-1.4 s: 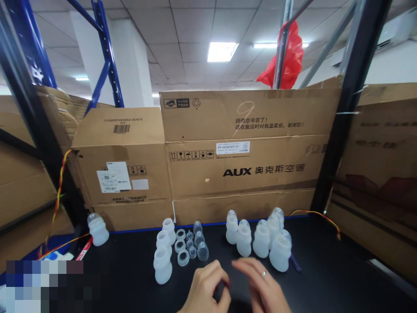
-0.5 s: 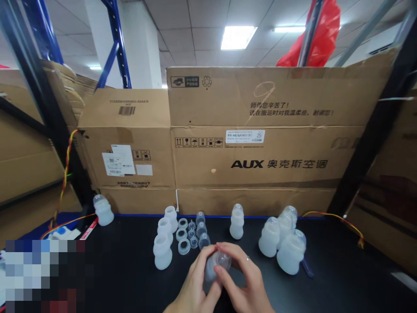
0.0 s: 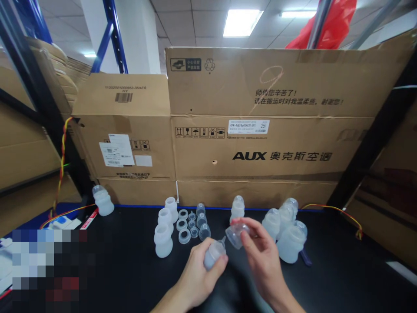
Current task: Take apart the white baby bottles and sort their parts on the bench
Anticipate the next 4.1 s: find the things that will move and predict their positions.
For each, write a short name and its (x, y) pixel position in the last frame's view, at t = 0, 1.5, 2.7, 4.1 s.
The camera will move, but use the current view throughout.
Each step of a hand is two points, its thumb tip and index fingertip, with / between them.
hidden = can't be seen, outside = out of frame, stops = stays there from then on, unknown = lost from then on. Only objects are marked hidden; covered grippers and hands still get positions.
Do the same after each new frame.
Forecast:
white baby bottle: (213, 256) (204, 269) (213, 269) (202, 254)
clear silicone nipple: (222, 242) hidden (227, 254) (216, 247)
translucent screw ring: (219, 248) (207, 240) (222, 261) (206, 238)
left hand: (226, 255)/(222, 259) (214, 241)/(209, 242) (225, 267)/(227, 270) (208, 243)/(205, 236)
right hand: (242, 233)/(240, 222) (217, 246)/(214, 251) (225, 252)/(234, 271) (215, 252)/(220, 267)

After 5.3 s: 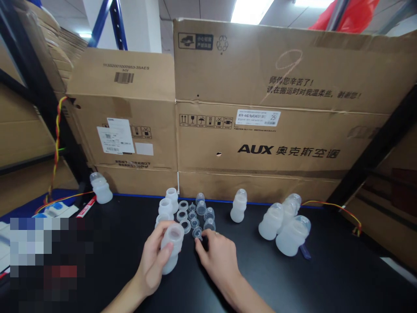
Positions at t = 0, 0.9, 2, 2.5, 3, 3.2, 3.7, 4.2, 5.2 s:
white baby bottle: (171, 249) (180, 253) (160, 244) (166, 235) (167, 227) stops
white baby bottle: (239, 206) (239, 206) (239, 206) (239, 206) (239, 206) (238, 206) (204, 251) (198, 255) (229, 223)
clear bottle cap: (242, 195) (242, 195) (242, 195) (242, 195) (242, 195) (240, 195) (190, 248) (182, 252) (206, 249)
translucent screw ring: (175, 233) (199, 233) (183, 234) stops
left hand: (171, 241)/(179, 232) (191, 254)/(187, 241) (168, 239)/(159, 230) (171, 230)/(163, 220) (168, 223)/(156, 204) (165, 223)/(156, 212) (177, 252)/(180, 231) (189, 252)/(185, 256) (210, 260)/(204, 248)
right hand: (200, 240)/(202, 239) (198, 247)/(200, 238) (184, 267)/(180, 254) (187, 265)/(182, 243) (232, 211)/(240, 194) (237, 204)/(244, 195) (199, 264)/(203, 242) (186, 269)/(196, 250) (230, 224)/(228, 212)

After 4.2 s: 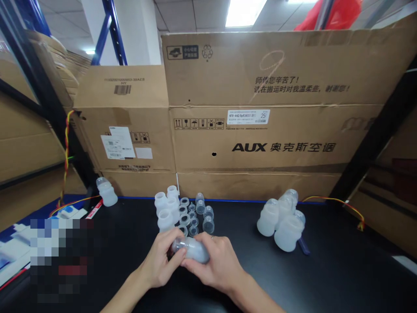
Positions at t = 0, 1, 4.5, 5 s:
white baby bottle: (195, 250) (225, 220) (212, 227) (223, 215)
clear bottle cap: (179, 247) (205, 247) hidden (209, 238)
clear silicone nipple: hidden (223, 214) hidden (190, 236)
left hand: (185, 247)/(183, 252) (209, 257)/(203, 246) unknown
right hand: (182, 262)/(193, 246) (225, 221)/(223, 210) (194, 235)/(189, 223) (221, 216)/(214, 204)

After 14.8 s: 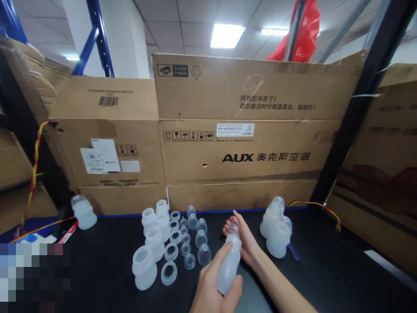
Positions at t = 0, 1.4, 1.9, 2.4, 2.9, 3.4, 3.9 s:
white baby bottle: (229, 263) (232, 279) (226, 269) (222, 263) (247, 310) (222, 269) (218, 263)
clear bottle cap: (233, 228) (224, 224) stops
clear silicone nipple: hidden (246, 244) (224, 254) (205, 264) (189, 272) (181, 271) (181, 271)
translucent screw ring: (233, 240) (243, 256) (233, 246) (227, 242) (258, 296) (229, 247) (224, 237)
left hand: (240, 285)/(231, 248) (238, 302)/(231, 254) (235, 286)/(227, 249) (231, 271)/(222, 246) outside/(233, 281) (232, 280)/(223, 246) (230, 274)/(223, 246)
right hand: (231, 211)/(231, 219) (218, 229)/(218, 234) (226, 229)/(239, 250) (236, 219)/(245, 237) (197, 280)/(195, 257) (224, 235)/(234, 254) (231, 231)/(222, 226)

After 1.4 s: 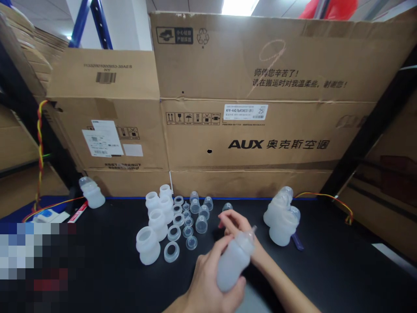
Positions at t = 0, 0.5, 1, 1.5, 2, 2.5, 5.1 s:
white baby bottle: (233, 263) (227, 253) (223, 247) (246, 292) (223, 253) (219, 247) (130, 268)
clear silicone nipple: (251, 233) (226, 241) (206, 248) (190, 254) (180, 256) stops
translucent screw ring: (245, 243) (236, 233) (230, 228) (259, 281) (231, 233) (227, 224) (160, 278)
left hand: (238, 284)/(233, 240) (236, 269)/(230, 235) (232, 255)/(224, 231) outside/(234, 265) (233, 264)/(225, 232) (232, 259)/(226, 232) unknown
right hand: (220, 215)/(220, 220) (230, 216)/(241, 236) (240, 206)/(248, 225) (198, 260)/(197, 239) (227, 222)/(236, 240) (235, 218)/(225, 212) (188, 257)/(189, 266)

